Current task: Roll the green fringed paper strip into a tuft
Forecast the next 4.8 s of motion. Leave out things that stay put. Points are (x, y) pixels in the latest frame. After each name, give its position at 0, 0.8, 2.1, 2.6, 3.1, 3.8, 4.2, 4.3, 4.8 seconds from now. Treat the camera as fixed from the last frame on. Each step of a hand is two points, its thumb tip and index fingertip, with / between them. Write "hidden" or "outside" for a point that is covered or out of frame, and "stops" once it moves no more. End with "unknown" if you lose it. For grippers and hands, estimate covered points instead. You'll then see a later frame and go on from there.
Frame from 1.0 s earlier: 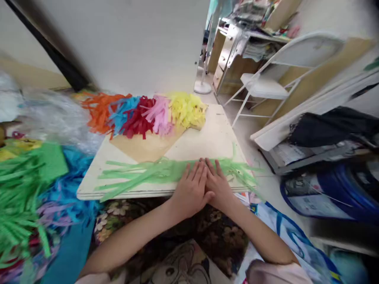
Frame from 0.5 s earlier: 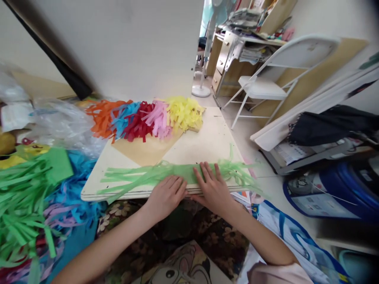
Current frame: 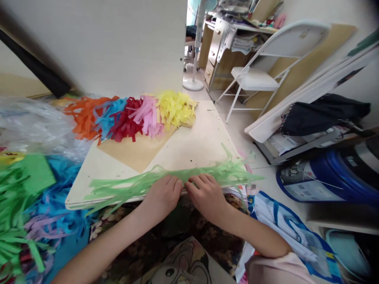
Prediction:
green fringed paper strip: (185, 175) (186, 174) (183, 171) (188, 170) (192, 169) (190, 183) stops
left hand: (178, 185)/(177, 189) (173, 168)/(168, 174) (169, 167)/(169, 166) (190, 188)/(189, 170) (188, 186)/(184, 173) (183, 185)/(180, 187) (179, 182)/(176, 185) (180, 181)/(175, 185) (181, 176)/(178, 179)
right hand: (189, 187)/(188, 187) (198, 170)/(208, 174) (185, 184)/(193, 166) (185, 189)/(188, 167) (192, 190)/(206, 165) (199, 186)/(199, 188) (203, 179)/(209, 182) (203, 179)/(211, 181) (204, 178)/(209, 177)

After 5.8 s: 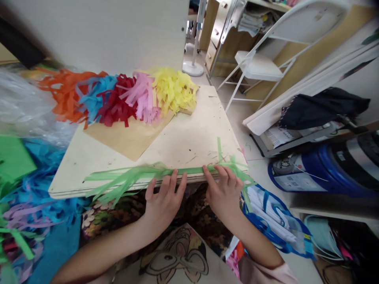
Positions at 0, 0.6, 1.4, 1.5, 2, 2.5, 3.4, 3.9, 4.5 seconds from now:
left hand: (176, 187)/(186, 175) (184, 179)/(188, 175) (183, 174)/(182, 176) (186, 175)/(184, 178) (184, 172)/(179, 173) (180, 168)/(173, 172) (180, 165)/(175, 169) (174, 176)/(181, 170) (171, 183)/(176, 173)
right hand: (210, 182)/(204, 167) (202, 183)/(203, 170) (203, 174)/(204, 175) (202, 174)/(202, 177) (200, 173)/(199, 174) (207, 171)/(210, 172) (207, 168)/(208, 172) (204, 180)/(201, 175) (191, 182)/(178, 166)

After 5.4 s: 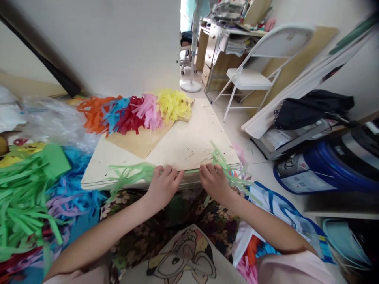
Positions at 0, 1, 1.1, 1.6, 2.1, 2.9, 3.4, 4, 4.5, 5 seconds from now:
green fringed paper strip: (191, 170) (194, 226) (196, 226) (192, 226) (189, 221) (181, 215) (177, 223) (185, 204) (186, 200) (188, 193)
left hand: (175, 176)/(182, 172) (195, 214)/(196, 207) (195, 211)/(193, 206) (191, 208)/(191, 204) (188, 203)/(188, 202) (182, 194)/(180, 188) (176, 202)/(178, 193) (179, 203)/(179, 205) (179, 203)/(180, 203) (176, 193)/(180, 194)
right hand: (203, 173)/(201, 173) (200, 214)/(200, 213) (196, 209)/(199, 208) (189, 211)/(192, 208) (186, 206)/(191, 205) (180, 195)/(182, 195) (178, 203)/(184, 206) (197, 202)/(197, 207) (199, 198)/(199, 204) (198, 191)/(201, 197)

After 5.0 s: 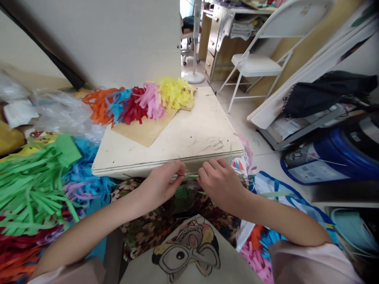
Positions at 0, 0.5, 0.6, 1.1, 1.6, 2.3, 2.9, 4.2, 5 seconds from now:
green fringed paper strip: (192, 176) (227, 179) (226, 177) (197, 200) (190, 195) (183, 184) (187, 186) (193, 187) (193, 185)
small clear plastic piece: hidden hidden hidden hidden hidden (128, 146) (171, 159) (177, 166) (176, 164)
left hand: (181, 176)/(184, 176) (179, 179)/(182, 183) (177, 182)/(180, 183) (88, 113)/(85, 121) (98, 119)/(93, 124) (129, 143)/(131, 142) (171, 156)/(171, 163) (178, 164)/(177, 165) (178, 164)/(176, 165)
right hand: (202, 175)/(205, 180) (187, 177)/(189, 182) (185, 180)/(186, 184) (204, 195)/(200, 196) (191, 192)/(186, 192) (180, 177)/(177, 179) (180, 160)/(179, 162) (185, 167)/(181, 170) (186, 166)/(185, 169)

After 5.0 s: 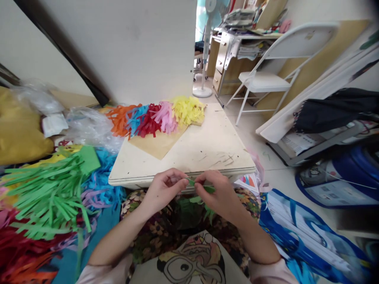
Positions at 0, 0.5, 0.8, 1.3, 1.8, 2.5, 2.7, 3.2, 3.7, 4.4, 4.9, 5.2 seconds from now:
green fringed paper strip: (204, 204) (202, 199) (202, 196) (195, 197) (193, 201) (194, 195) (193, 190) (195, 183) (197, 180) (197, 179) (198, 180) (198, 182)
small clear plastic piece: (188, 181) (185, 172) (184, 171) (183, 170) (179, 170) (213, 163) (207, 159) (209, 158) (213, 164) (212, 165) (214, 167) hidden
left hand: (191, 180)/(188, 181) (187, 171)/(186, 171) (189, 170)/(185, 174) (185, 165)/(182, 169) (182, 165)/(179, 169) (212, 190)/(209, 183) (212, 178)/(207, 180) (204, 169)/(207, 179) (205, 176)/(206, 185) (203, 176)/(205, 184) (205, 176)/(206, 185) (204, 175)/(205, 181)
right hand: (198, 183)/(196, 186) (195, 177)/(192, 177) (190, 173)/(188, 176) (188, 181)/(194, 182) (186, 184)/(191, 185) (211, 162)/(205, 161) (206, 156)/(202, 156) (210, 153)/(206, 156) (213, 162)/(211, 162) (214, 162)/(211, 165) (214, 163)/(211, 165) (207, 168)/(206, 171)

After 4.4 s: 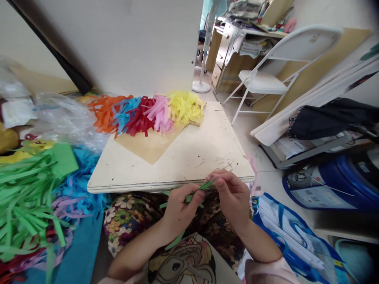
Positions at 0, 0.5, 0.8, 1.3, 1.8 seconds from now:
green fringed paper strip: (194, 195) (196, 197) (195, 199) (192, 212) (188, 219)
left hand: (202, 190)/(202, 198) (204, 191)/(204, 199) (202, 190)/(202, 195) (205, 194)/(207, 187) (202, 192)/(200, 204)
right hand: (217, 178)/(213, 181) (217, 179)/(212, 181) (207, 184)/(206, 187) (203, 186)/(211, 190) (205, 180)/(216, 187)

